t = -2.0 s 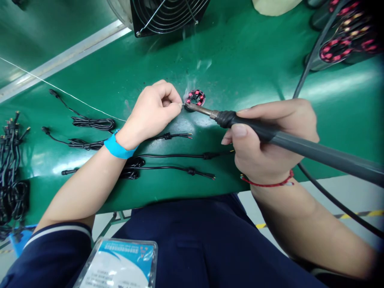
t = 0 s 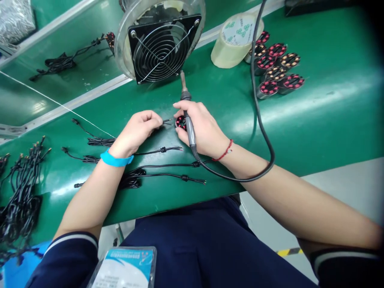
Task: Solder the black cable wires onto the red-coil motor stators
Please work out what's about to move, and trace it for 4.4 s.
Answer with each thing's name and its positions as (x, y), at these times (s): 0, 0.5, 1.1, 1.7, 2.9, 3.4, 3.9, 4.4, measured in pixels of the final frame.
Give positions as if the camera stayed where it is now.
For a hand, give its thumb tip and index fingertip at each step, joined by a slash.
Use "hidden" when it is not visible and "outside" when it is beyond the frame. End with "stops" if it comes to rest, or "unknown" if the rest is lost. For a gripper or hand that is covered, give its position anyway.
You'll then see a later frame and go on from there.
soldering iron: (190, 128) (186, 129) (185, 125) (203, 119) (275, 99) (237, 113) (191, 130) (190, 131)
thin solder wire: (63, 106) (70, 105) (57, 100) (20, 85) (60, 100) (51, 98) (46, 109) (48, 101)
red-coil motor stator: (181, 122) (177, 125) (173, 126) (145, 108) stops
red-coil motor stator: (268, 89) (268, 89) (268, 89) (268, 89) (266, 87) (200, 120) (178, 130) (178, 130)
left hand: (163, 125)/(161, 127) (170, 124)/(166, 129) (172, 128)/(172, 135) (138, 102)/(144, 98) (166, 129)/(166, 132) (168, 133)/(168, 137) (165, 126)/(164, 129) (172, 134)/(168, 144)
right hand: (181, 130)/(172, 109) (179, 131)/(168, 112) (176, 124)/(168, 109) (186, 119)/(184, 99) (266, 99)/(259, 87) (222, 116)/(213, 108) (186, 136)/(175, 120) (177, 139)/(173, 121)

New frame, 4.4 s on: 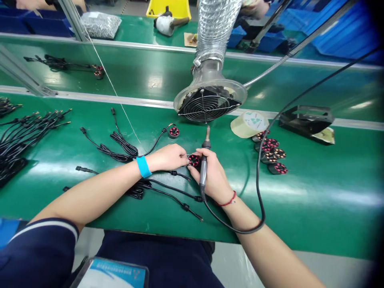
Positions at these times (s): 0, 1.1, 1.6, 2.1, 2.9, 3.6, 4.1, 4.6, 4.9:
soldering iron: (204, 166) (223, 163) (219, 164) (214, 164) (213, 165) (207, 168) (214, 165) (209, 167) (212, 165)
red-coil motor stator: (194, 160) (204, 155) (202, 156) (198, 157) (199, 157) (193, 162) (200, 157) stops
left hand: (188, 161)/(181, 167) (196, 158)/(191, 157) (192, 147)/(189, 148) (196, 153)/(189, 160) (193, 150)/(188, 156) (191, 153)/(189, 156) (189, 143)/(185, 147) (194, 150)/(188, 157) (195, 145)/(186, 153)
right hand: (189, 166)/(193, 151) (197, 165)/(214, 146) (197, 164)/(210, 147) (194, 166)/(205, 148) (195, 164)/(205, 147) (190, 170)/(197, 150) (197, 164)/(205, 148) (194, 167)/(199, 149) (196, 167)/(202, 148)

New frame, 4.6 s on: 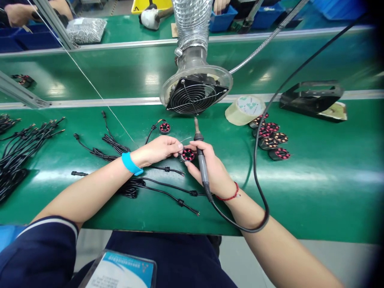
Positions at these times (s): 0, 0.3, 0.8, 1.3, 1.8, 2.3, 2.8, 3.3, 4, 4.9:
soldering iron: (202, 161) (205, 159) (208, 156) (204, 157) (218, 156) (222, 157) (220, 159) (222, 158) (215, 158) (235, 157)
thin solder wire: (96, 90) (92, 93) (94, 91) (103, 89) (90, 98) (103, 89) (101, 95) (102, 91) (99, 91) (102, 99)
bundled black cable: (106, 155) (106, 155) (106, 155) (106, 155) (112, 155) (112, 156) (113, 155) (114, 155) (114, 154) (116, 152)
left hand: (185, 145)/(179, 153) (185, 140)/(177, 149) (190, 144)/(180, 152) (179, 164)/(175, 163) (185, 156)/(180, 159) (187, 162)/(184, 165) (189, 161)/(184, 166) (191, 152)/(183, 164) (187, 158)/(186, 161) (178, 149)/(179, 153)
right hand: (187, 163)/(190, 144) (189, 162)/(193, 142) (189, 159)/(197, 140) (192, 160)/(194, 140) (199, 154)/(204, 136) (195, 156)/(204, 138) (194, 158)/(202, 141) (195, 155)/(208, 138) (192, 157)/(200, 141) (213, 149)/(216, 143)

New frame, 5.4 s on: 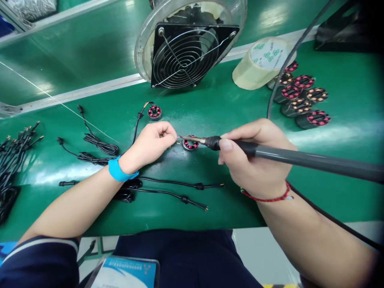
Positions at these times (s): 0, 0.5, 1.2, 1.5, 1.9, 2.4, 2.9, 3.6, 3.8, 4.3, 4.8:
soldering iron: (255, 150) (254, 150) (235, 146) (207, 142) (202, 141) (201, 143) (210, 141) (204, 141) (209, 143) (250, 184) (242, 182)
thin solder wire: (63, 105) (67, 106) (62, 103) (53, 98) (49, 92) (43, 89) (63, 82) (57, 84) (56, 90) (68, 97) (86, 107)
right hand: (217, 140)/(221, 142) (216, 140)/(221, 142) (203, 134)/(199, 116) (188, 142)/(184, 121) (188, 138)/(180, 122) (187, 141)/(180, 124) (187, 141)/(187, 118) (186, 140)/(182, 118) (192, 139)/(186, 118) (213, 169)/(225, 161) (207, 169)/(217, 160)

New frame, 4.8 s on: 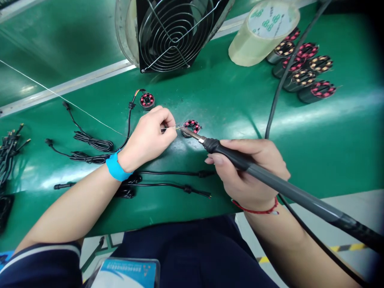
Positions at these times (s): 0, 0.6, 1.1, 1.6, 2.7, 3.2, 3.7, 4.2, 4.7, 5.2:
soldering iron: (247, 165) (251, 164) (245, 159) (196, 134) (208, 131) (211, 130) (220, 123) (211, 136) (210, 134) (252, 147)
thin solder wire: (66, 100) (70, 102) (63, 101) (41, 84) (41, 87) (42, 80) (43, 80) (51, 88) (48, 87) (54, 91)
left hand: (168, 130)/(171, 133) (169, 129)/(171, 132) (170, 128)/(172, 131) (170, 127)/(172, 130) (172, 125)/(175, 123) (174, 127)/(179, 125) (175, 129)/(181, 133) (169, 132)/(174, 135) stops
right hand: (208, 156)/(219, 145) (211, 155)/(222, 142) (212, 144)/(207, 126) (186, 128)/(174, 110) (188, 129)/(183, 106) (187, 130)/(185, 105) (187, 129)/(187, 103) (193, 133)/(178, 115) (186, 129)/(179, 112) (214, 140)/(212, 118)

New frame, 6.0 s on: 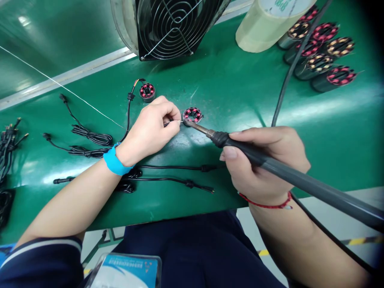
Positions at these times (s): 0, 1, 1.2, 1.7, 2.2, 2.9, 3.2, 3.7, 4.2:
soldering iron: (261, 160) (265, 130) (225, 116) (205, 120) (202, 119) (202, 122) (202, 122) (202, 124) (244, 96)
thin solder wire: (65, 88) (49, 80) (37, 75) (20, 66) outside outside (3, 75) outside outside
red-coil motor stator: (193, 116) (193, 116) (191, 115) (188, 116) (190, 118) (186, 124) (187, 123) (183, 123) (159, 108)
bundled black cable: (87, 151) (85, 152) (83, 153) (81, 154) (75, 155) (72, 153) (74, 154) (74, 155) (72, 157)
left hand: (171, 125)/(176, 127) (173, 121)/(175, 125) (172, 121)/(176, 124) (170, 121)/(174, 118) (174, 126)/(171, 128) (172, 120)/(168, 123) (173, 121)/(169, 126) (176, 122)/(175, 129) (144, 103)/(146, 110)
right hand: (219, 149)/(227, 139) (216, 122)/(208, 96) (197, 121)/(189, 97) (191, 121)/(181, 100) (189, 125)/(180, 97) (187, 127)/(178, 98) (187, 128)/(178, 99) (186, 123)/(178, 101) (219, 94)/(221, 61)

